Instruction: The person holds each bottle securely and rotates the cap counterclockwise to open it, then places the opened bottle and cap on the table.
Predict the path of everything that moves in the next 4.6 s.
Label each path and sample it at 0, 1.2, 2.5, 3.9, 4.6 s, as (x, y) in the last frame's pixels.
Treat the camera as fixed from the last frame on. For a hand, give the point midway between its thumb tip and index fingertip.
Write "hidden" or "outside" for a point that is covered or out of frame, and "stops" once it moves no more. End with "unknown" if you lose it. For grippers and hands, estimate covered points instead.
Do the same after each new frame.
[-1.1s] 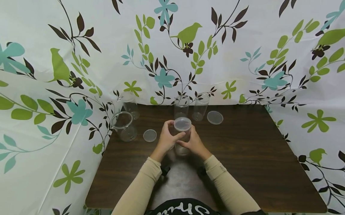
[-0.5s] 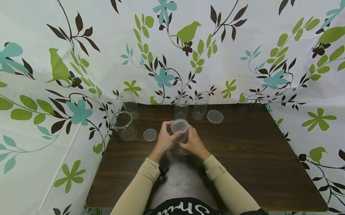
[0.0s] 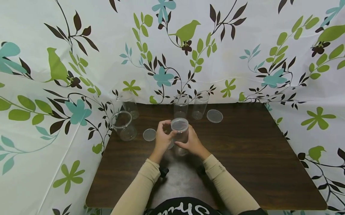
clear plastic jar: (181, 140) (182, 141) (181, 146) (184, 153) (183, 140)
round translucent lid: (180, 124) (181, 124) (179, 127) (180, 133) (178, 125)
right hand: (178, 134) (179, 134) (178, 137) (179, 144) (180, 134)

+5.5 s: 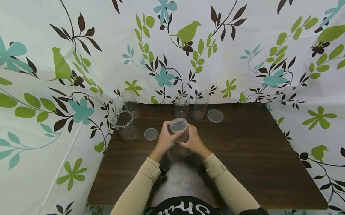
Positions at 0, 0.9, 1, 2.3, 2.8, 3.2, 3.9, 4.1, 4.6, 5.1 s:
clear plastic jar: (182, 140) (182, 145) (183, 142) (180, 140) (180, 142) (179, 148) (181, 139) (181, 144) (181, 144) (181, 140)
left hand: (178, 127) (175, 127) (177, 127) (176, 127) (169, 127) (172, 129) (176, 128) (172, 129) (177, 131) (174, 126)

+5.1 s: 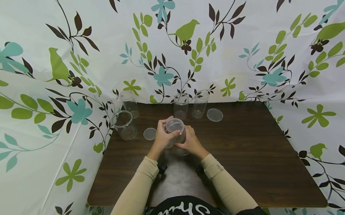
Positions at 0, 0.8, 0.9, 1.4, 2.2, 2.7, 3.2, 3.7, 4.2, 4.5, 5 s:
clear plastic jar: (180, 140) (189, 130) (190, 128) (186, 118) (166, 109) (159, 107) stops
round translucent lid: (175, 125) (171, 130) (173, 133) (184, 149) (190, 147) (189, 146) (186, 146) stops
left hand: (173, 126) (175, 130) (177, 134) (186, 150) (190, 152) (189, 150) (187, 153) (160, 135) (130, 103) (123, 93) (125, 89)
right hand: (176, 136) (187, 125) (188, 123) (184, 113) (165, 105) (159, 103) (160, 102) (160, 105) (160, 106) (160, 107) (160, 108)

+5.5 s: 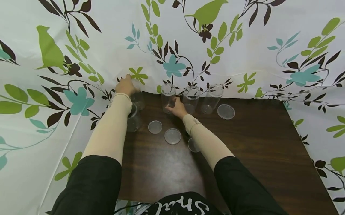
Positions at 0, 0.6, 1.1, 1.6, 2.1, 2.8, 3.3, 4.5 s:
clear plastic jar: (136, 96) (135, 85) (164, 115) (176, 135) (179, 138) (183, 145) (187, 143) (190, 145)
round translucent lid: (133, 83) (128, 71) (151, 106) (166, 125) (170, 128) (175, 132) (181, 130) (187, 130)
left hand: (131, 81) (128, 71) (153, 106) (170, 126) (174, 130) (179, 135) (180, 134) (179, 140)
right hand: (168, 103) (170, 113) (170, 126) (177, 144) (180, 146) (182, 145) (185, 144) (189, 144)

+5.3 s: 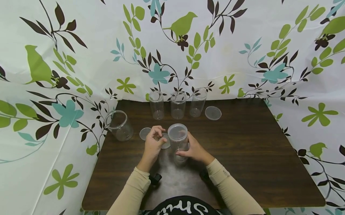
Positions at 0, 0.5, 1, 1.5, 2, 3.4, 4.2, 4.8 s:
left hand: (163, 138) (170, 135) (165, 135) (168, 133) (172, 135) (171, 134) (167, 136) (168, 134)

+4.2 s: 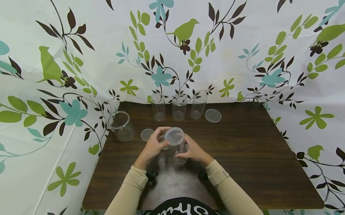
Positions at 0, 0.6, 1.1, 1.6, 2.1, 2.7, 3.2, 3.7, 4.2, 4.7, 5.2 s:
clear plastic jar: (178, 149) (178, 143) (176, 153) (177, 144) (176, 156) (175, 149) (173, 148) (174, 156) (174, 146) (174, 157) (174, 146)

